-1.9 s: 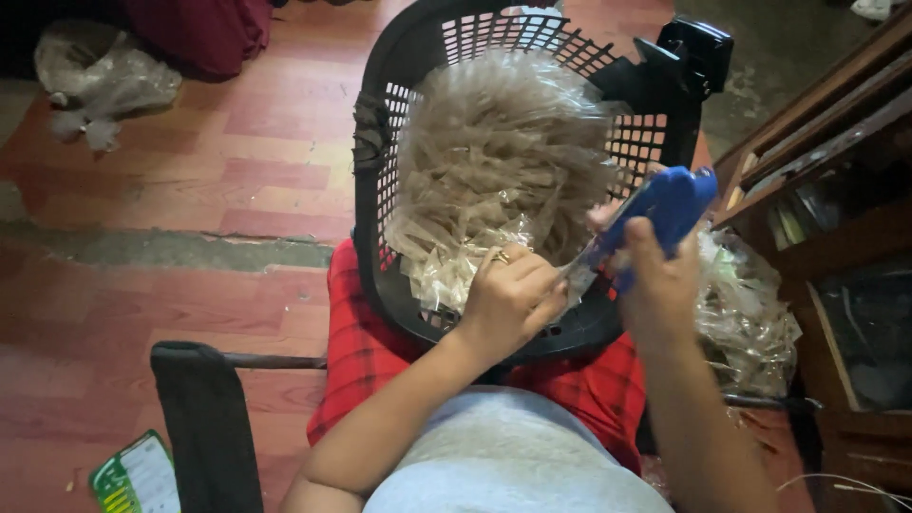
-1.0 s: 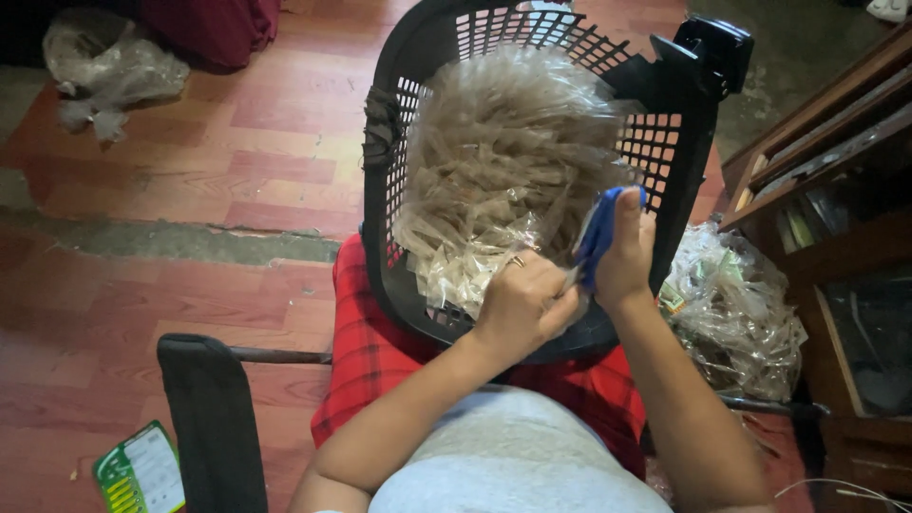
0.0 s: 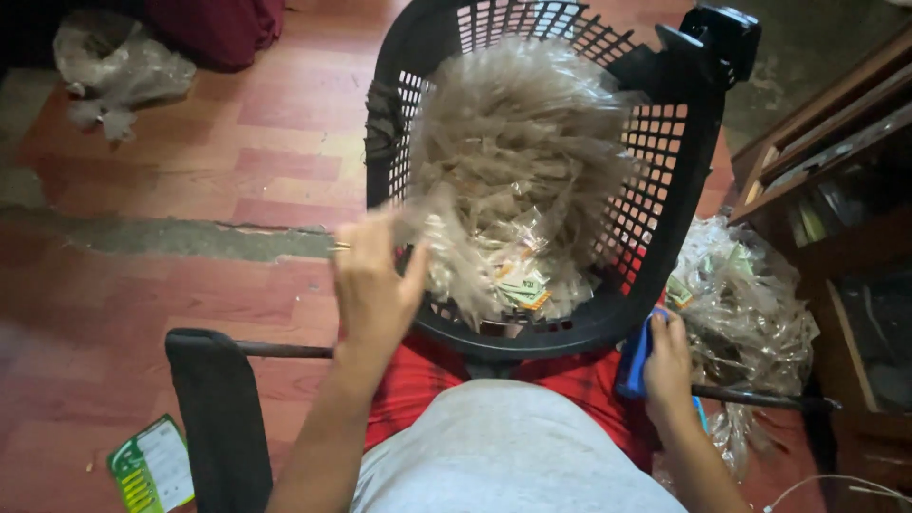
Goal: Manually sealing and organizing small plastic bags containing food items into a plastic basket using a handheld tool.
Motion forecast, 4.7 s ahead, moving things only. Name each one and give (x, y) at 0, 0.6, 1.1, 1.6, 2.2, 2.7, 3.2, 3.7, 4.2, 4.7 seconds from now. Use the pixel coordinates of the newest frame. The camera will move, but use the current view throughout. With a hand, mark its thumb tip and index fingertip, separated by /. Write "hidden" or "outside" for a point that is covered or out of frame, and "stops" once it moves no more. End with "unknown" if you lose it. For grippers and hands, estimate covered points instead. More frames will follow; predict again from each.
header card with stapled plastic sachets: (445, 249) (414, 227) stops
bunch of clear plastic sachets: hidden (598, 173) (570, 125) (591, 192) (560, 205) (540, 213) (548, 212) (433, 186) (517, 197) (543, 209)
left hand: (434, 246)/(411, 221) (573, 211)/(598, 194) (560, 108)/(586, 95) (568, 207)/(586, 210) (541, 225)/(554, 223) (548, 224)/(548, 214) (544, 250)/(547, 279) (460, 199)/(485, 209) (552, 234)/(542, 222) (559, 244)/(554, 239)
right hand: (662, 317)/(650, 311) (674, 326)/(676, 304) (694, 314)/(684, 302) (560, 209)/(575, 176) (599, 144)/(608, 152) (569, 178)/(579, 155) (580, 193)/(593, 200) (582, 200)/(640, 109) (549, 202)/(618, 123) (558, 191)/(602, 119)

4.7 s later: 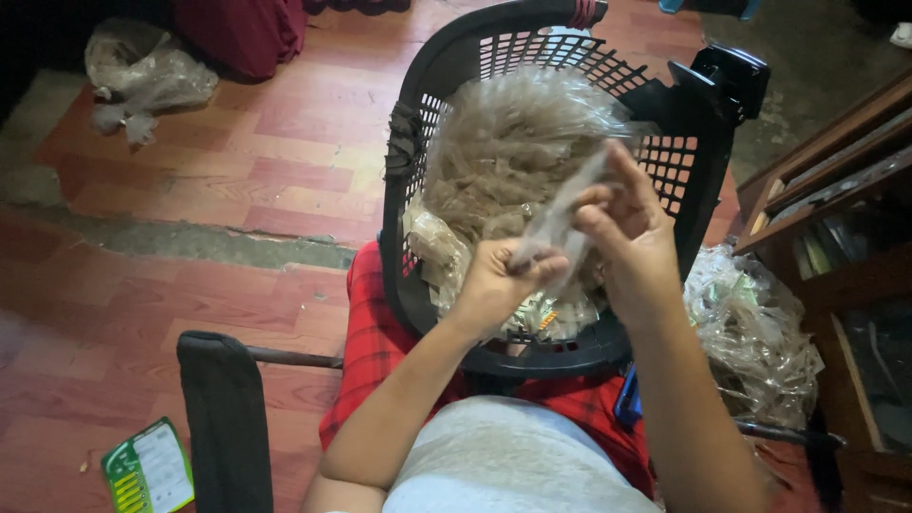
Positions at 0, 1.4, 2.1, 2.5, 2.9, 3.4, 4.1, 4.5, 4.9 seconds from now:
bunch of clear plastic sachets: (556, 228) (532, 239) (517, 243) (544, 243) (541, 247) (524, 260) (528, 230) (553, 241) (533, 239)
left hand: (570, 262)/(565, 257) (552, 247)/(553, 249) (525, 230)/(520, 228) (540, 243)/(542, 241) (537, 246)/(543, 244) (532, 250)/(527, 254) (529, 231)/(523, 228) (544, 254)/(549, 255) (533, 226)/(534, 230)
right hand: (572, 211)/(616, 145) (546, 221)/(547, 225) (633, 222)/(632, 230) (534, 229)/(545, 211) (536, 225)/(541, 228) (533, 139)/(555, 112) (537, 166)/(546, 146) (548, 196)/(553, 192) (531, 228)/(549, 194)

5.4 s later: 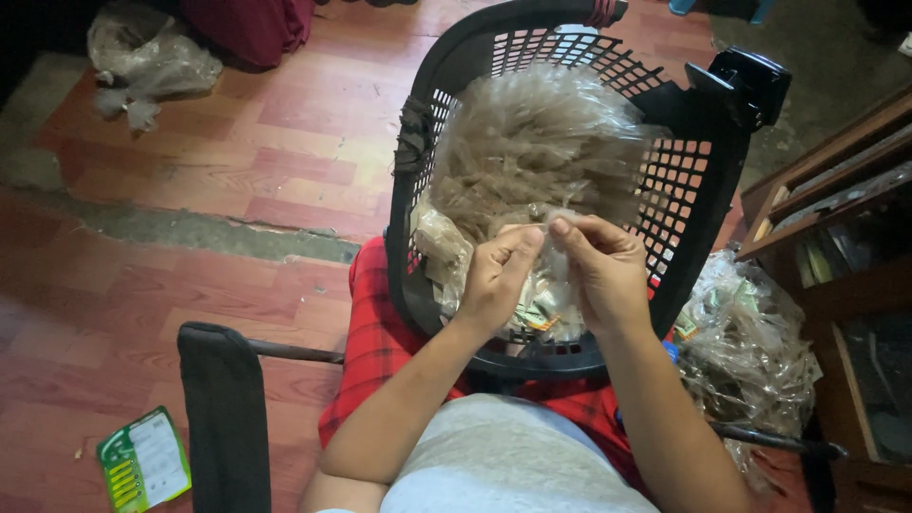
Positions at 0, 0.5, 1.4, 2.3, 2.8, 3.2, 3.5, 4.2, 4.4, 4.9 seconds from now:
blue stapler: (668, 353) (668, 353) (668, 353) (668, 353) (668, 353) (668, 353) (716, 366) (649, 252) (643, 247) (637, 238)
header card with stapled plastic sachets: (437, 242) (457, 274) (554, 268) (560, 252) (574, 269) (571, 274) (575, 284) (579, 301) (580, 303) (584, 307)
bunch of clear plastic sachets: (550, 249) (581, 280) (571, 307) (544, 314) (554, 319) hidden hidden hidden hidden hidden
left hand: (542, 236)/(558, 244) (475, 220)/(482, 208) (524, 242)/(529, 221) (542, 242)/(542, 212) (565, 263)/(531, 282) (562, 261)/(534, 281) (566, 268)/(535, 290) (571, 280)/(561, 289) (575, 275)/(566, 285) (586, 282)/(573, 291)
right hand: (546, 221)/(550, 221) (607, 233)/(597, 232) (581, 236)/(578, 236) (548, 234)/(618, 189) (559, 255)/(575, 229) (646, 367)/(687, 371) (695, 362)/(708, 344) (681, 216)/(605, 235) (698, 216)/(608, 232) (691, 190)/(623, 234)

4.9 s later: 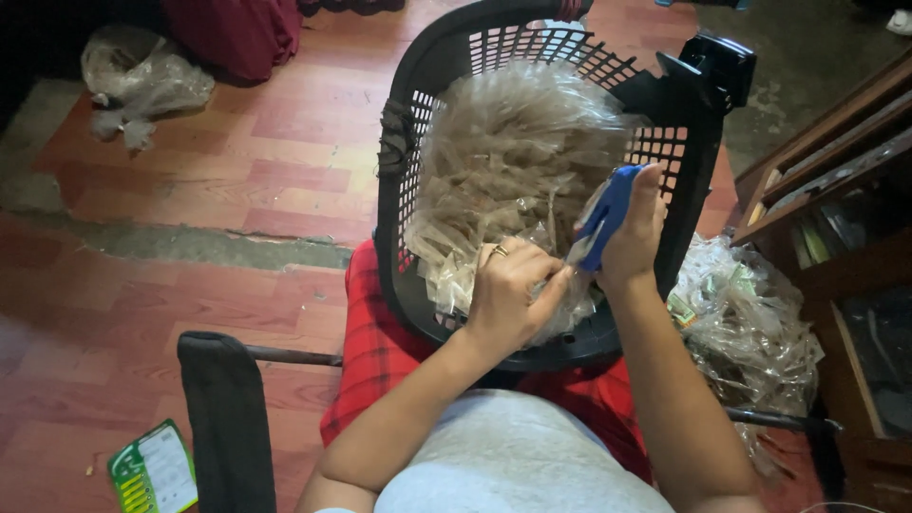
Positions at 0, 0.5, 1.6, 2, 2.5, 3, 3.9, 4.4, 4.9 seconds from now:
blue stapler: (606, 218) (603, 228) (636, 373) (628, 372) stops
black hole punch: (712, 70) (712, 70) (712, 70) (712, 70) (609, 104) (563, 226) (724, 67) stops
header card with stapled plastic sachets: (570, 292) (555, 288) (515, 255) (527, 246) (521, 245) (517, 260) (540, 254) (831, 248) (778, 320)
left hand: (571, 268)/(559, 278) (581, 287)/(560, 254) (502, 232)/(472, 262) (510, 224)/(503, 238) (501, 207)/(502, 225) (503, 203)/(509, 214) (525, 227)/(524, 224) (505, 160)/(488, 153) (501, 97)/(497, 88)
right hand: (665, 171)/(604, 219) (672, 183)/(589, 231) (657, 339)/(682, 321) (707, 84)/(818, 15) (617, 123)/(605, 72) (564, 219)/(552, 201) (575, 190)/(590, 96) (869, 203)/(877, 193) (875, 179)/(888, 152)

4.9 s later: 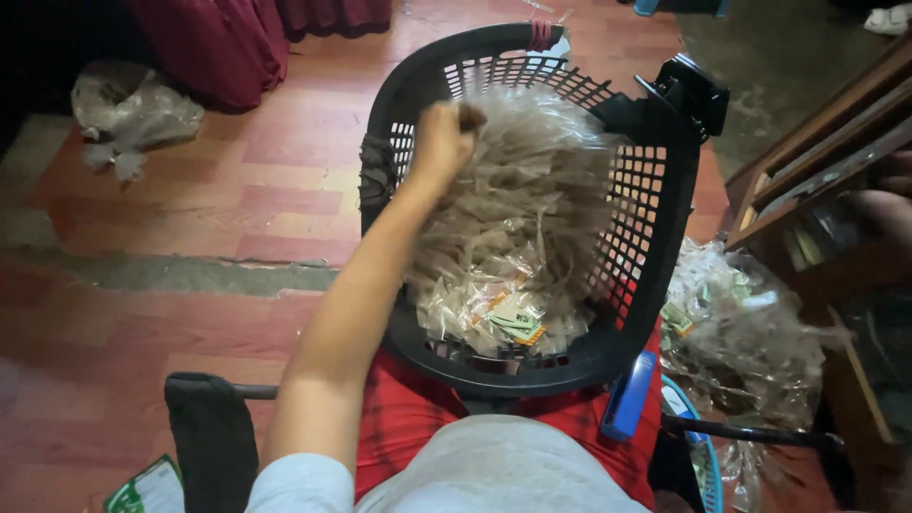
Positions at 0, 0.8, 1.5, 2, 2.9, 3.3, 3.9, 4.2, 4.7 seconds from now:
bunch of clear plastic sachets: (477, 135) (486, 219) (475, 211) (469, 212) (483, 213) (506, 225) (509, 237) (491, 246) (449, 244)
left hand: (479, 117)/(475, 109) (483, 209)/(494, 199) (476, 227)/(484, 209) (464, 222)/(466, 210) (490, 223)/(492, 214) (498, 230)/(472, 178) (512, 238)/(481, 188) (498, 237)/(497, 230) (450, 226)/(446, 224)
right hand: (850, 185)/(861, 157) (533, 210)/(532, 206) (525, 191)/(529, 190) (500, 191)/(495, 201) (543, 185)/(536, 180) (509, 218)/(529, 176) (495, 227)/(502, 210) (497, 215)/(502, 215) (495, 168)/(508, 165)

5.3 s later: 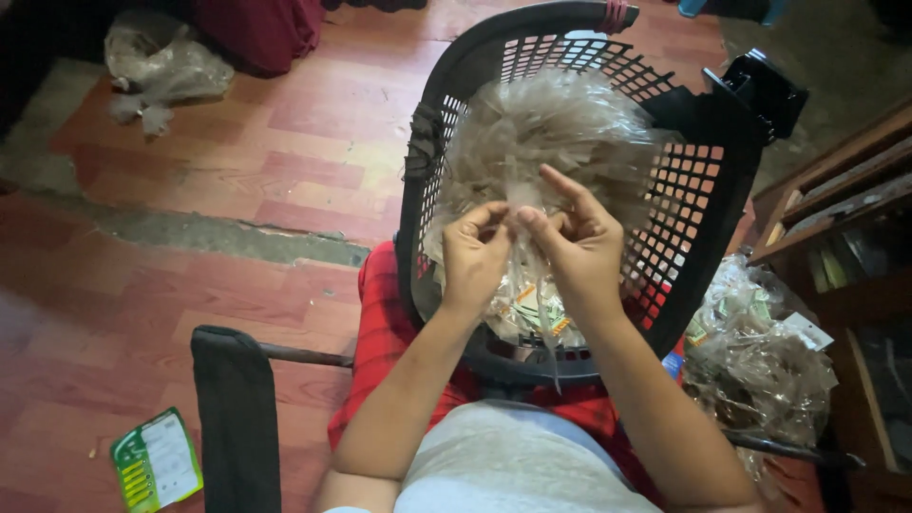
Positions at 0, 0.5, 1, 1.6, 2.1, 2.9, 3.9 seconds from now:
bunch of clear plastic sachets: (523, 228) (537, 234) (473, 229) (493, 217) (526, 230) (492, 219) (533, 228)
left hand: (517, 218)/(524, 213) (532, 220)/(539, 223) (477, 202)/(472, 203) (490, 201)/(490, 207) (524, 216)/(526, 217) (491, 202)/(490, 205) (526, 220)/(531, 218)
right hand: (521, 214)/(536, 176) (537, 194)/(536, 191) (535, 166)/(549, 155) (522, 198)/(526, 187) (525, 201)/(526, 193) (527, 178)/(543, 169) (526, 204)/(535, 184)

